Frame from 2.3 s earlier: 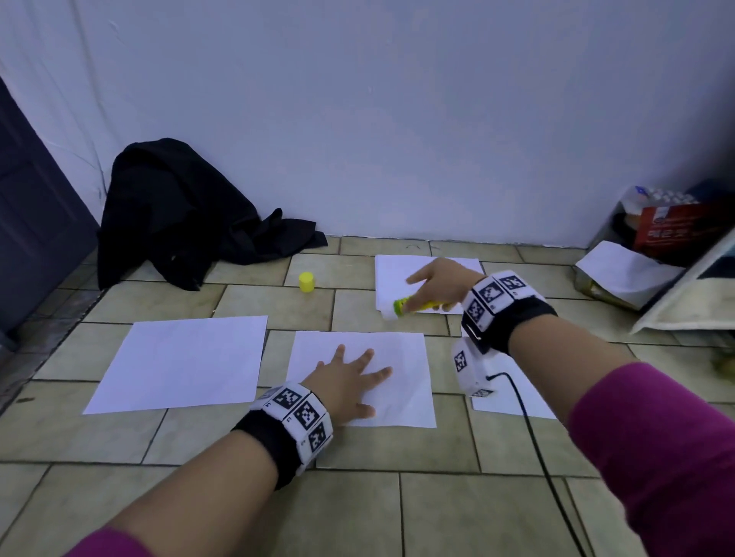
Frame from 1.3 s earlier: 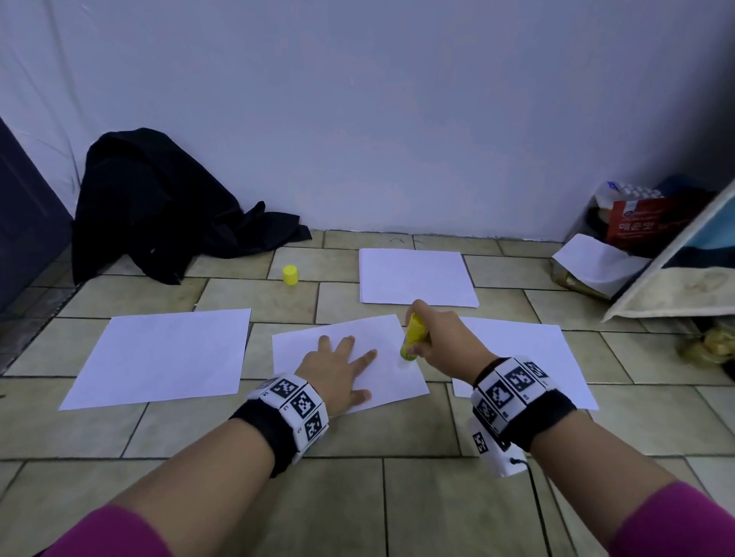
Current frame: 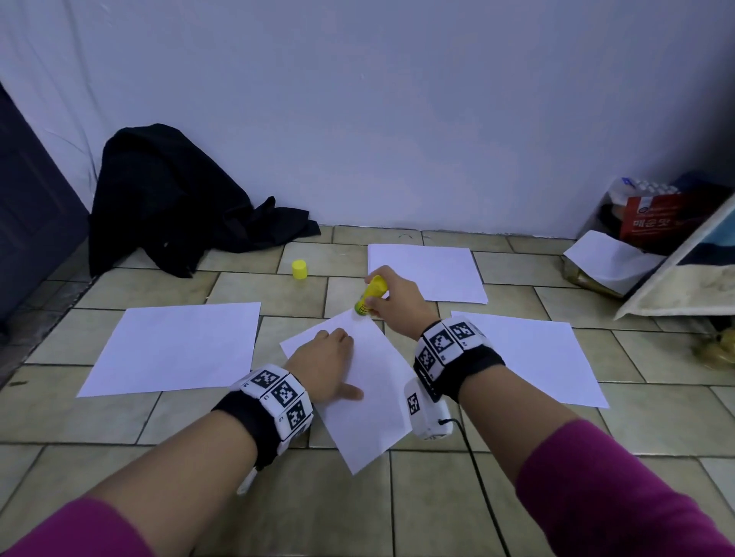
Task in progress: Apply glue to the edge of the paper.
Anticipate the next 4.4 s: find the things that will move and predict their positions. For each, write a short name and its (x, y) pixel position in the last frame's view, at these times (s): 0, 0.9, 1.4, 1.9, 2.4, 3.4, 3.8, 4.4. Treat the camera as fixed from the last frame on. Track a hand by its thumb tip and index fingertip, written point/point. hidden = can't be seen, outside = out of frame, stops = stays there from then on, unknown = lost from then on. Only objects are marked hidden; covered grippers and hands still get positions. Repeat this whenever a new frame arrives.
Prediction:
yellow glue stick: (370, 296) (421, 361) (446, 328) (391, 292) (395, 307) (395, 299) (371, 291) (377, 308)
white paper sheet: (353, 385) (358, 383) (353, 371) (334, 371) (334, 371) (345, 391) (360, 372) (361, 371)
left hand: (365, 395)/(343, 356) (350, 404)/(370, 349) (347, 384)/(341, 343) (350, 381)/(352, 348) (350, 381)/(354, 346) (349, 386)/(336, 345) (330, 362)/(325, 345) (332, 363)/(327, 342)
right hand: (370, 299)/(368, 284) (419, 366)/(411, 353) (436, 330)/(443, 317) (390, 299)/(389, 282) (393, 314)/(392, 299) (392, 302)/(390, 285) (369, 295)/(366, 280) (376, 314)/(369, 300)

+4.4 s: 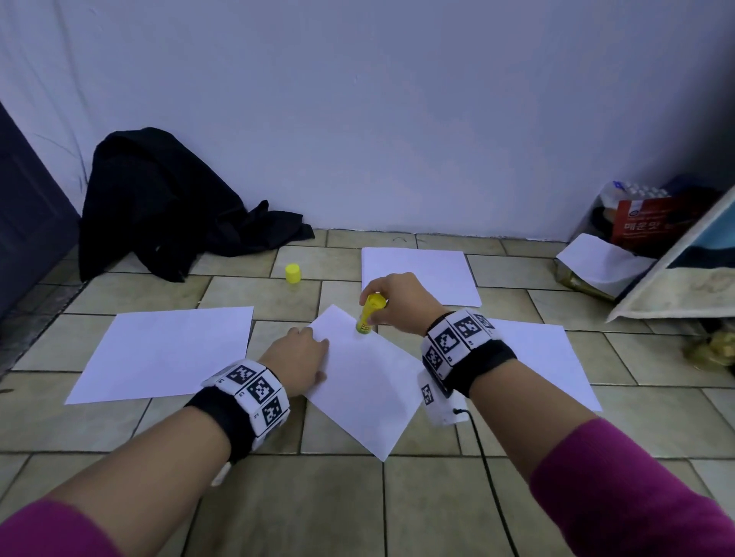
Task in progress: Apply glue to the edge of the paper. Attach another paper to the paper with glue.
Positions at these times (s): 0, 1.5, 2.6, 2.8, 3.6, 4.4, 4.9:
yellow glue stick: (370, 312) (346, 283) (306, 281) stops
white paper sheet: (355, 376) (364, 366) stops
white paper sheet: (525, 362) (525, 362) (525, 362) (525, 362) (515, 360) (395, 353) (377, 355)
left hand: (325, 368)/(320, 346) (318, 382)/(307, 335) (310, 380)/(305, 333) (319, 389)/(305, 330) (308, 376)/(308, 335) (315, 385)/(307, 334) (314, 384)/(306, 335)
right hand: (369, 319)/(362, 304) (335, 300)/(346, 291) (337, 285)/(351, 269) (414, 352)/(431, 309) (471, 359)/(486, 341) (338, 361)/(360, 332) (313, 351)/(342, 334)

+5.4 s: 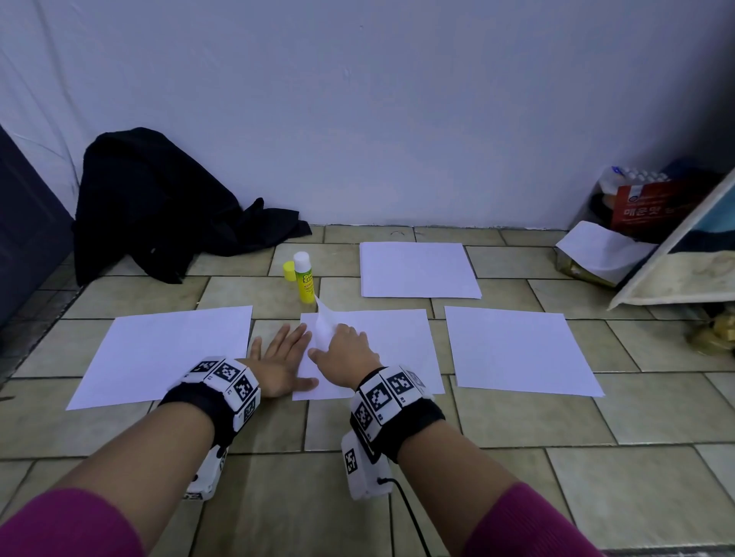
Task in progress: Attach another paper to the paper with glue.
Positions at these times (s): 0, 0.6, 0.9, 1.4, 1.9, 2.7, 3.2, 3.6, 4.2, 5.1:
white paper sheet: (376, 350) (374, 350) (370, 352) (368, 353) (364, 352) (363, 351) (363, 352) (364, 351) (362, 351) (352, 369)
left hand: (318, 381)/(306, 332) (315, 381)/(306, 332) (316, 382)/(307, 333) (317, 386)/(306, 329) (299, 418)/(297, 320) (303, 372)/(303, 327) (303, 389)/(303, 329) (320, 385)/(310, 319) (306, 400)/(306, 319) (348, 385)/(346, 353)
right hand: (311, 345)/(340, 328) (309, 351)/(338, 331) (313, 360)/(325, 327) (313, 364)/(321, 343) (294, 363)/(320, 339) (322, 381)/(322, 340) (319, 382)/(323, 341) (316, 369)/(327, 330) (349, 372)/(353, 316) (356, 363)/(381, 335)

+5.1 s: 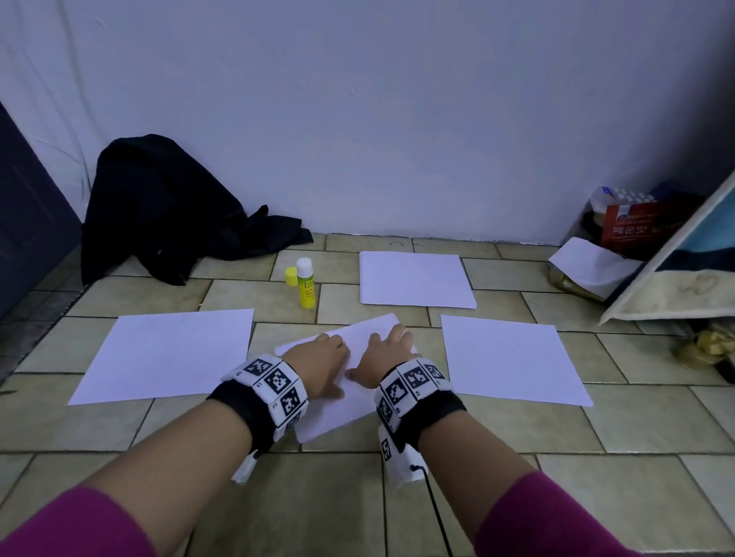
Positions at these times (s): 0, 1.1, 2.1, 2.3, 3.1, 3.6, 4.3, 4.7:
white paper sheet: (350, 372) (350, 399) (355, 374) (353, 376) (350, 404) (348, 403) (351, 400) (348, 379)
left hand: (345, 388)/(344, 357) (323, 389)/(309, 336) (313, 397)/(303, 339) (315, 396)/(303, 339) (328, 376)/(329, 367) (319, 414)/(300, 337) (328, 415)/(293, 348) (327, 376)/(322, 350)
right hand: (354, 367)/(378, 341) (352, 384)/(377, 332) (316, 384)/(315, 339) (368, 372)/(365, 335) (342, 369)/(367, 349) (309, 409)/(306, 341) (366, 376)/(380, 341) (333, 386)/(327, 351)

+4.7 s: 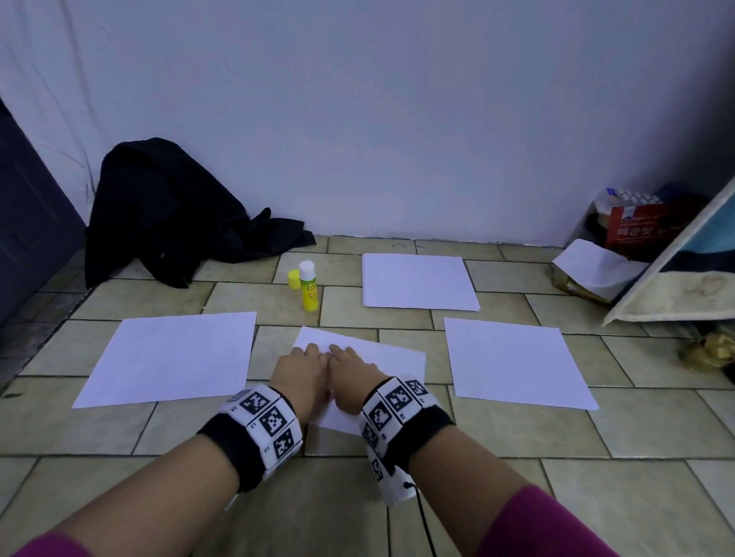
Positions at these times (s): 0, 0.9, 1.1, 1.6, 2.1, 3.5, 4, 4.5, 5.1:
white paper sheet: (350, 382) (352, 384) (351, 385) (352, 384) (352, 382) (429, 279) (423, 272) (421, 281) (416, 281)
left hand: (329, 379)/(324, 354) (295, 428)/(304, 333) (294, 429)/(304, 333) (294, 429)/(304, 333) (295, 429)/(304, 334) (289, 426)/(312, 335) (302, 385)/(311, 335) (304, 375)/(312, 334) (301, 403)/(310, 336)
right hand: (336, 390)/(329, 354) (402, 404)/(416, 330) (400, 405)/(417, 327) (400, 418)/(416, 326) (395, 399)/(406, 325) (478, 299)/(467, 272) (471, 279)/(460, 267) (466, 287)/(451, 279) (453, 288)/(447, 282)

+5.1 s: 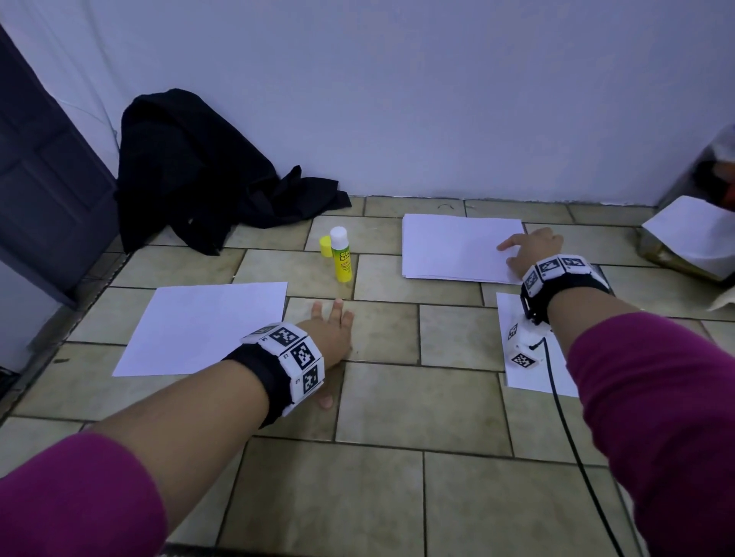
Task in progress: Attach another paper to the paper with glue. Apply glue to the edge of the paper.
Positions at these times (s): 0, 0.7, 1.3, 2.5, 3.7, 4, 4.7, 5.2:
yellow glue stick: (341, 255) (341, 255) (341, 255) (341, 255) (341, 254) (351, 249) (476, 273) (455, 281)
white paper sheet: (204, 327) (204, 327) (202, 328) (357, 355) (386, 355) (386, 355) (393, 343) (392, 344)
left hand: (333, 383)/(343, 310) (337, 362)/(347, 306) (283, 344)/(246, 289) (404, 364)/(406, 351) (399, 388)/(393, 327) (398, 386)/(393, 327) (418, 371)/(396, 310) (419, 370)/(415, 316)
right hand: (508, 257)/(502, 250) (462, 412)/(508, 322) (463, 419)/(509, 320) (463, 418)/(506, 318) (336, 261)/(344, 241) (344, 245)/(354, 246) (471, 288)/(475, 264) (449, 292)/(452, 272)

